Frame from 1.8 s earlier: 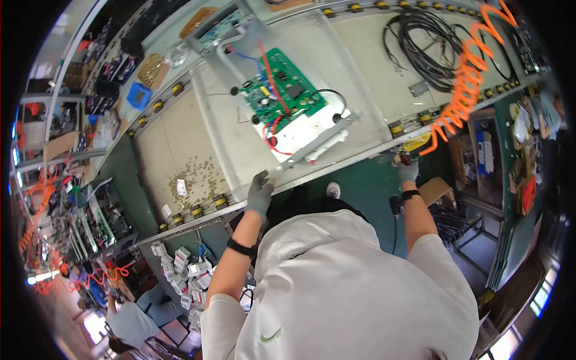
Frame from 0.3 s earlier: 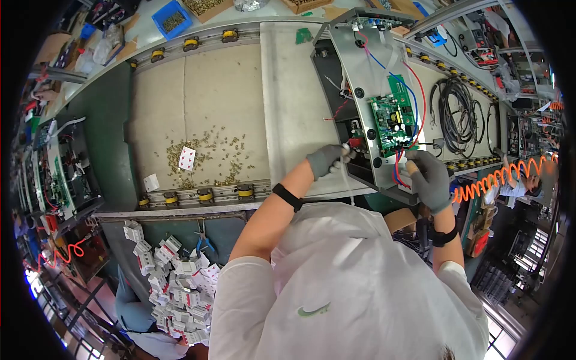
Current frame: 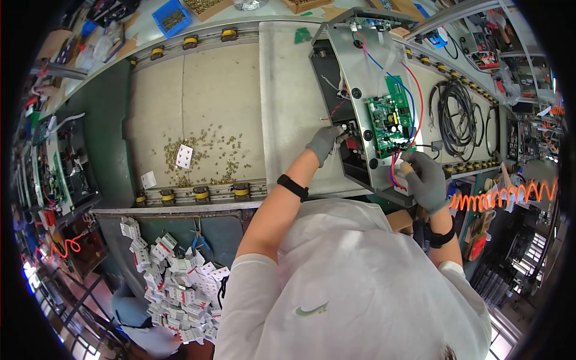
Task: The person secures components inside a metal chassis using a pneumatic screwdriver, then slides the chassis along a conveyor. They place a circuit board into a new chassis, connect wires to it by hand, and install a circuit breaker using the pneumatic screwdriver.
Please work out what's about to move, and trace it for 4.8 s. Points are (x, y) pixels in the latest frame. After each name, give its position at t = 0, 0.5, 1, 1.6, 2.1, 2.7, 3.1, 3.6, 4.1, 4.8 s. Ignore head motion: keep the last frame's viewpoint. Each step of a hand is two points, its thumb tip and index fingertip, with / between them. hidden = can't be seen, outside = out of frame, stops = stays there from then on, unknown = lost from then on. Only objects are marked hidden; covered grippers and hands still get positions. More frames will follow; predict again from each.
grey wire with white connector: (343, 133) (339, 135) (338, 134) (335, 129) (333, 97) (341, 92) (342, 97) hidden hidden hidden
left hand: (341, 128)/(345, 137) (346, 138)/(348, 142) (352, 139)/(355, 138) (350, 137)/(351, 133) (340, 103)/(340, 94) (343, 100)/(347, 98) (345, 108)/(340, 97) (342, 137)/(345, 131) (356, 139)/(361, 139) (363, 137)/(364, 136)
right hand: (407, 168)/(406, 160) (355, 149)/(349, 134) (351, 121)/(345, 119) (379, 104)/(366, 98) (349, 90)/(339, 82) (352, 90)/(346, 81) (349, 99)/(349, 95) (379, 135)/(370, 114) (384, 155)/(370, 124) (389, 152)/(374, 122)

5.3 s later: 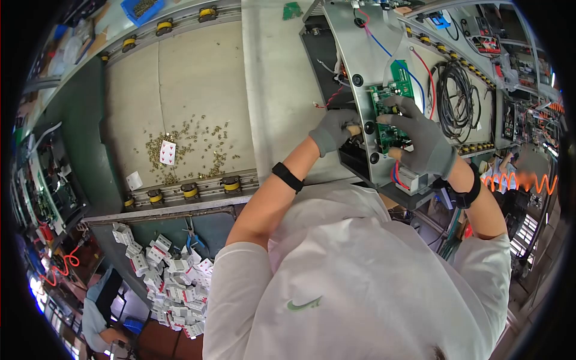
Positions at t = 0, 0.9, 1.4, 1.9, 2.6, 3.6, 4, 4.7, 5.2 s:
right hand: (398, 150)/(384, 120) (399, 148)/(384, 119) (391, 153)/(386, 119) (391, 156)/(385, 122) (401, 151)/(387, 125) (401, 141)/(391, 123) (400, 142)/(390, 122) (400, 143)/(391, 123) (381, 132)/(371, 119)

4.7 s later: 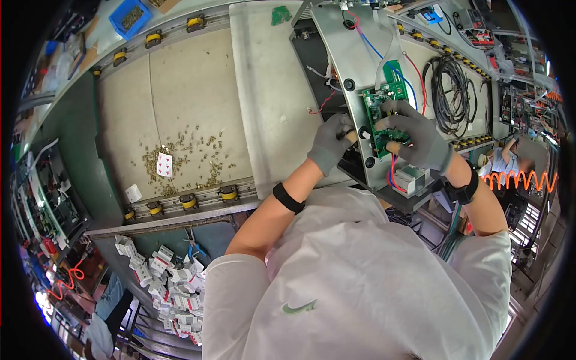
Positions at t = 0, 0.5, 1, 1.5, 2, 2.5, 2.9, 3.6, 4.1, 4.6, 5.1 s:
grey wire with white connector: (353, 133) (351, 131) (349, 139) (348, 137) (381, 126) (382, 128) (389, 131) (369, 129) (375, 131) (385, 132) (386, 135)
left hand: (354, 138)/(356, 123) (356, 136)/(353, 123) (336, 149)/(342, 130) (336, 152)/(340, 143) (338, 125)/(336, 115) (366, 142)/(372, 125) (362, 111)/(379, 105) (348, 140)/(345, 117) (350, 130)/(345, 122) (353, 131)/(349, 120) (336, 108)/(330, 94)
right hand: (394, 147)/(383, 127) (374, 136)/(364, 123) (375, 138)/(367, 130) (388, 120)/(383, 112) (405, 119)/(407, 108) (405, 128)/(408, 116) (414, 132)/(414, 121) (374, 120)/(378, 114) (385, 129)/(390, 123) (400, 113)/(397, 111) (401, 123)/(401, 117)

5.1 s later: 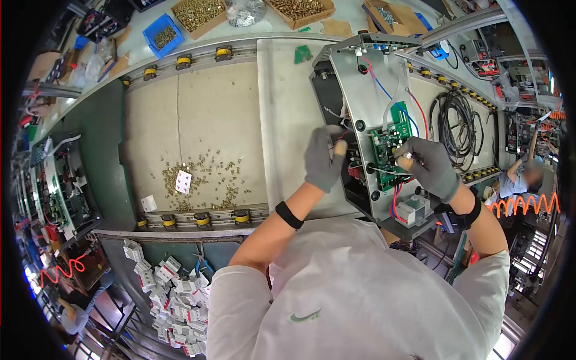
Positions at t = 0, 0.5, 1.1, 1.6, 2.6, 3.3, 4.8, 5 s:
red and black twisted wire: (332, 139) (326, 140) (345, 141) (352, 133) (349, 147) (358, 140) hidden hidden
left hand: (346, 146)/(341, 133) (304, 156)/(306, 148) (348, 150)/(349, 143) (354, 141)/(354, 128) (340, 130)/(344, 132) (355, 146)/(360, 135) (354, 134)/(361, 121) (357, 137)/(362, 125)
right hand: (401, 160)/(401, 155) (396, 139)/(386, 131) (382, 137)/(379, 132) (378, 133)/(375, 128) (376, 136)/(371, 129) (376, 137)/(372, 130) (375, 134)/(370, 111) (376, 135)/(371, 111)

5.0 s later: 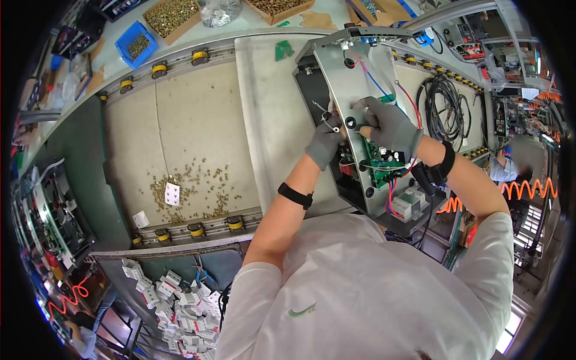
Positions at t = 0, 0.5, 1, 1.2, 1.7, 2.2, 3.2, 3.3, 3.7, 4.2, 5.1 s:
red and black twisted wire: hidden (347, 136) (369, 113) (374, 118) (353, 142) (351, 140) (346, 137) (346, 137) (345, 138) (341, 140) (351, 134)
grey ribbon cable: hidden hidden hidden hidden (398, 121) (388, 118) (372, 113) (373, 112) (364, 117) (364, 115) (372, 114)
left hand: (346, 134)/(351, 121) (341, 144)/(346, 131) (321, 155)/(326, 145) (330, 156)/(334, 146) (369, 167)/(367, 156) (370, 162)/(369, 146) (358, 146)/(356, 151) (360, 141)/(359, 144) (362, 137)/(359, 136) (363, 144)/(354, 139) (343, 164)/(343, 157)
right hand: (366, 132)/(359, 108) (346, 141)/(360, 126) (387, 97)/(394, 107) (398, 111)/(398, 119) (406, 184)/(395, 166) (393, 153)/(384, 151) (387, 121)/(388, 118) (384, 120)/(384, 116) (368, 119)/(361, 116) (373, 116)/(363, 113) (382, 118)/(377, 114)

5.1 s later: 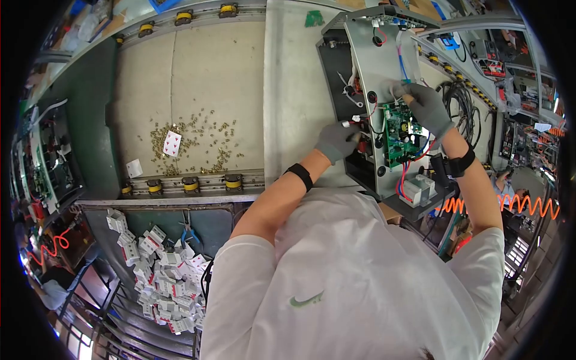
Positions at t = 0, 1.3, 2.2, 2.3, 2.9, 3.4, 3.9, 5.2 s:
grey ribbon cable: (396, 90) (399, 88) (426, 89) (424, 89) (431, 72) (425, 67) (429, 68) (413, 65)
left hand: (357, 137)/(357, 131) (352, 129)/(357, 122) (410, 109)/(411, 97) (406, 104)/(408, 91) (403, 98)/(411, 95) (395, 98)/(403, 96) (404, 98)/(407, 95) (393, 96)/(386, 90)
right hand: (405, 97)/(400, 93) (416, 94)/(412, 89) (419, 102)/(417, 90) (420, 102)/(418, 90) (466, 161)/(472, 145) (453, 169)/(455, 162) stops

